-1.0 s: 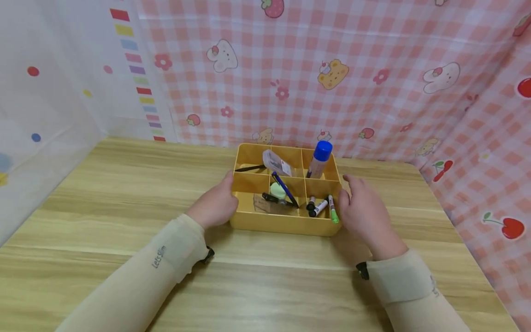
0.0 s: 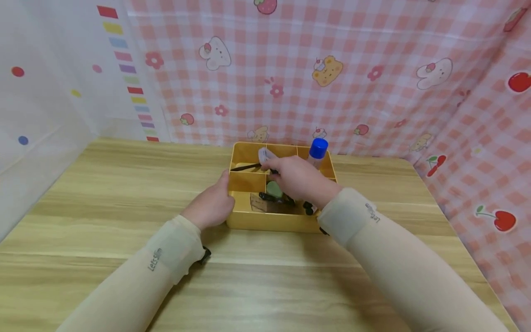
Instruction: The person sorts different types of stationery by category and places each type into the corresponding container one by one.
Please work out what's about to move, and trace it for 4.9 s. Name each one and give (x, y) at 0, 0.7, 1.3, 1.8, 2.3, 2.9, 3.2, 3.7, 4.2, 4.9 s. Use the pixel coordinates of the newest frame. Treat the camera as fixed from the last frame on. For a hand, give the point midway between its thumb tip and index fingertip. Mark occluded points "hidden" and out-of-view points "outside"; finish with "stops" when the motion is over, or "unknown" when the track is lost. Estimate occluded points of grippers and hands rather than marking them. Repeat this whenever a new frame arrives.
blue ballpoint pen: (280, 183) (299, 170) (307, 164) (312, 162) (312, 162) (294, 184) (278, 189) (284, 192) (289, 195) (296, 186)
black pen: (274, 198) (274, 198) (274, 198) (274, 198) (274, 198) (274, 198) (274, 198) (270, 196) (286, 191) (291, 182)
right hand: (263, 174) (293, 150) (308, 144) (314, 143) (313, 144) (281, 168) (266, 187) (261, 199) (273, 180) (281, 164)

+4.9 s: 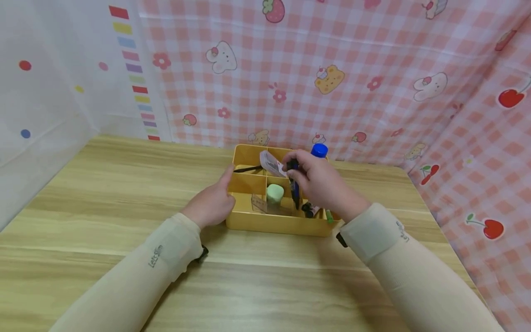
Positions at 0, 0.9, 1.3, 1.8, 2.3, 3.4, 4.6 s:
blue ballpoint pen: (296, 189) (258, 161) (247, 171) stops
black pen: (293, 184) (256, 162) (246, 171) stops
right hand: (283, 167) (247, 154) (248, 170) (256, 171) (250, 206) (235, 182) (258, 203)

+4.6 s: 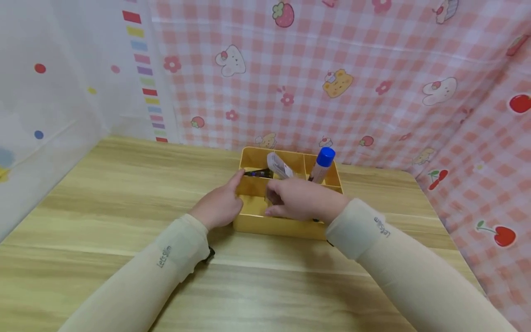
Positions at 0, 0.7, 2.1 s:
left hand: (242, 181) (279, 175) (289, 197)
right hand: (266, 206) (334, 189) (334, 194)

